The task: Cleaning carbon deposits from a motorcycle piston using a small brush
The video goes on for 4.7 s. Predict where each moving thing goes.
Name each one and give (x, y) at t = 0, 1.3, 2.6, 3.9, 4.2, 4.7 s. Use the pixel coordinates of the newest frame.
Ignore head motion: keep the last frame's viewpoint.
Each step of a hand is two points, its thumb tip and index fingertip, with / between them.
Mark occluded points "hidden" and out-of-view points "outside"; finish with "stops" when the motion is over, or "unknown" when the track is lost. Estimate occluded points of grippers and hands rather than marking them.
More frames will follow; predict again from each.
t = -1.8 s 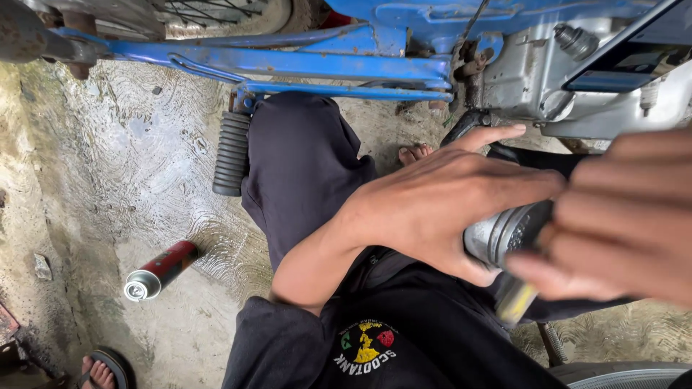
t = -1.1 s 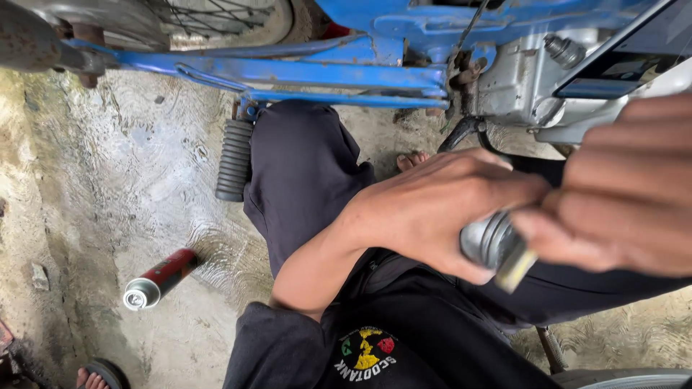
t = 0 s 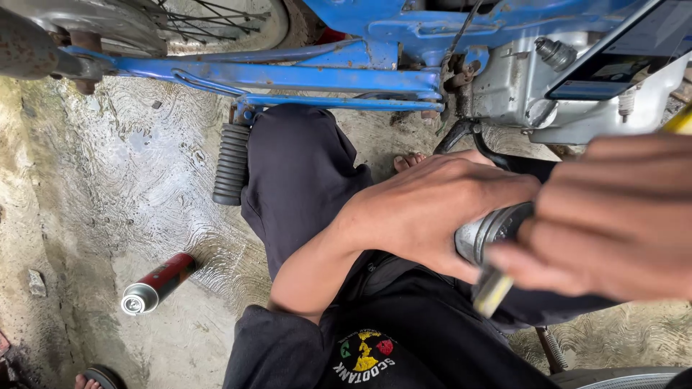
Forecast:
grey metal piston: (492, 234) (494, 234) (498, 181) (492, 170) (485, 159) (494, 164)
small yellow-handled brush: (493, 291) (493, 299) (597, 201) (568, 207) (537, 212) (562, 210)
left hand: (511, 274)/(525, 215) (508, 274)/(541, 214) (511, 192)/(545, 136) (510, 177)/(531, 118) (501, 161)/(525, 110) (509, 175)/(532, 113)
right hand: (499, 255)/(551, 231) (507, 265)/(558, 247) (566, 233)/(588, 236) (542, 222)/(568, 232) (512, 234)/(552, 233) (551, 213)/(584, 219)

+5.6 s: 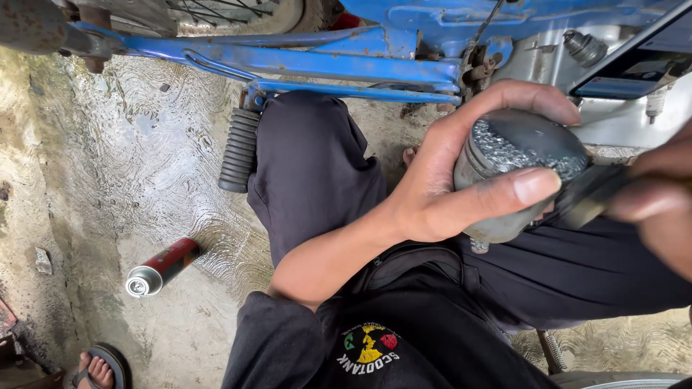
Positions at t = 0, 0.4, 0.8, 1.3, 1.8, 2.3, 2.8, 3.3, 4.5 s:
grey metal piston: (520, 168) (517, 164) (513, 165) (510, 163) (512, 165) (513, 168) (517, 162) (511, 157) (534, 171)
small yellow-handled brush: (600, 199) (546, 234) (609, 152) (595, 140) (592, 137) (554, 235) (532, 234) (528, 227) (594, 172)
left hand: (540, 179)/(565, 117) (539, 178)/(563, 116) (533, 172)/(561, 113) (531, 172)/(559, 116) (532, 175)/(560, 120) (538, 176)/(559, 120) (556, 179)/(558, 113) (546, 159)/(553, 109) (579, 197)/(566, 112)
right hand: (590, 211)/(591, 221) (563, 232)/(570, 226) (622, 144)/(644, 163) (608, 130)/(624, 135) (605, 128)/(623, 130) (569, 239)/(590, 206) (551, 235)/(572, 238) (542, 225)/(577, 222) (614, 159)/(625, 179)

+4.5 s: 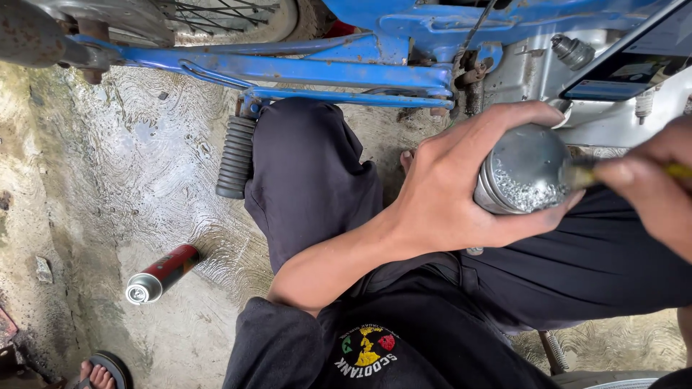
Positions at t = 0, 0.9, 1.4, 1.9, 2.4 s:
small yellow-handled brush: (586, 173) (560, 188) (558, 199) (566, 203) (564, 198)
left hand: (569, 198)/(552, 115) (555, 195)/(529, 115) (565, 203)/(539, 125) (563, 198)/(543, 134) (569, 192)/(546, 123)
right hand: (604, 160)/(617, 179) (566, 190)/(587, 197) (566, 205)/(587, 193) (578, 214)/(603, 199) (564, 207)/(606, 179)

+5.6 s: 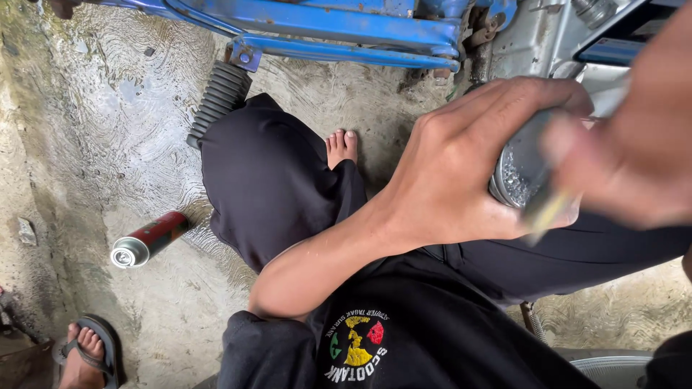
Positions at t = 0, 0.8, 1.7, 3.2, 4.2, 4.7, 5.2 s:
grey metal piston: (524, 164) (519, 155) (530, 147) (537, 177) (542, 178) (543, 176) (546, 172)
small yellow-handled brush: hidden (525, 234) (517, 235) (575, 234) (584, 245) (544, 253) (514, 260)
left hand: (569, 185)/(575, 101) (545, 172)/(564, 103) (561, 179)/(571, 96) (585, 212)/(581, 121) (588, 215)/(581, 119) (567, 196)/(580, 119) (557, 190)/(580, 126)

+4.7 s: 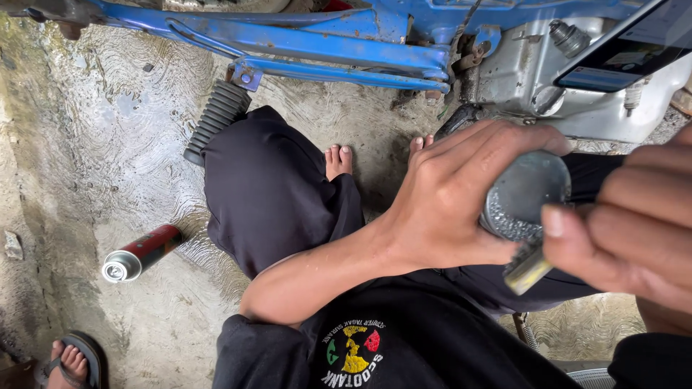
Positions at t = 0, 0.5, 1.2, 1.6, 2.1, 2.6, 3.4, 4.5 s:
grey metal piston: (526, 197) (529, 193) (525, 217) (529, 205) (515, 219) (527, 224) (515, 230) (522, 224)
small yellow-handled brush: (530, 268) (502, 275) (533, 239) (510, 267) (524, 241) (528, 223) (533, 249) (510, 221)
left hand: (548, 215)/(557, 147) (539, 209)/(557, 152) (547, 205)/(559, 158) (540, 227)/(565, 168) (523, 232)/(548, 179) (527, 241)/(524, 191) (529, 261)/(546, 200) (516, 256)/(506, 215)
right hand: (564, 208)/(621, 232) (524, 207)/(573, 212) (538, 206)/(601, 217) (522, 223)/(591, 219) (524, 186)/(604, 193) (524, 169)/(603, 169) (523, 197)/(596, 189) (489, 183)/(573, 170)

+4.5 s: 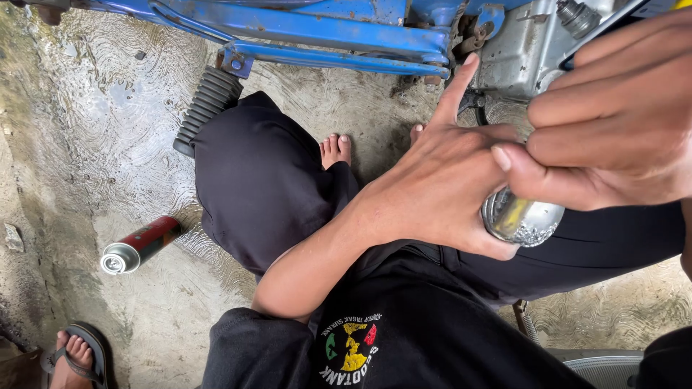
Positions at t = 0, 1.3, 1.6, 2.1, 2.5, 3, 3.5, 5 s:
grey metal piston: (523, 216) (522, 218) (521, 221) (520, 220) (505, 202) (508, 201) (510, 200) (519, 206)
small yellow-handled brush: (511, 214) (507, 215) (509, 221) (506, 220) (494, 259) (495, 264) (492, 272) (502, 276)
left hand: (516, 250)/(507, 207) (512, 252)/(499, 213) (509, 249)/(505, 214) (508, 249)/(503, 205) (506, 230)/(528, 187) (506, 230)/(540, 178) (504, 238)/(547, 175) (515, 246)/(539, 177)
right hand: (490, 173)/(580, 159) (499, 180)/(585, 169) (510, 186)/(594, 168) (513, 197)/(594, 172) (498, 233)/(581, 212) (501, 233)/(586, 217) (497, 249)/(576, 229) (508, 243)/(595, 239)

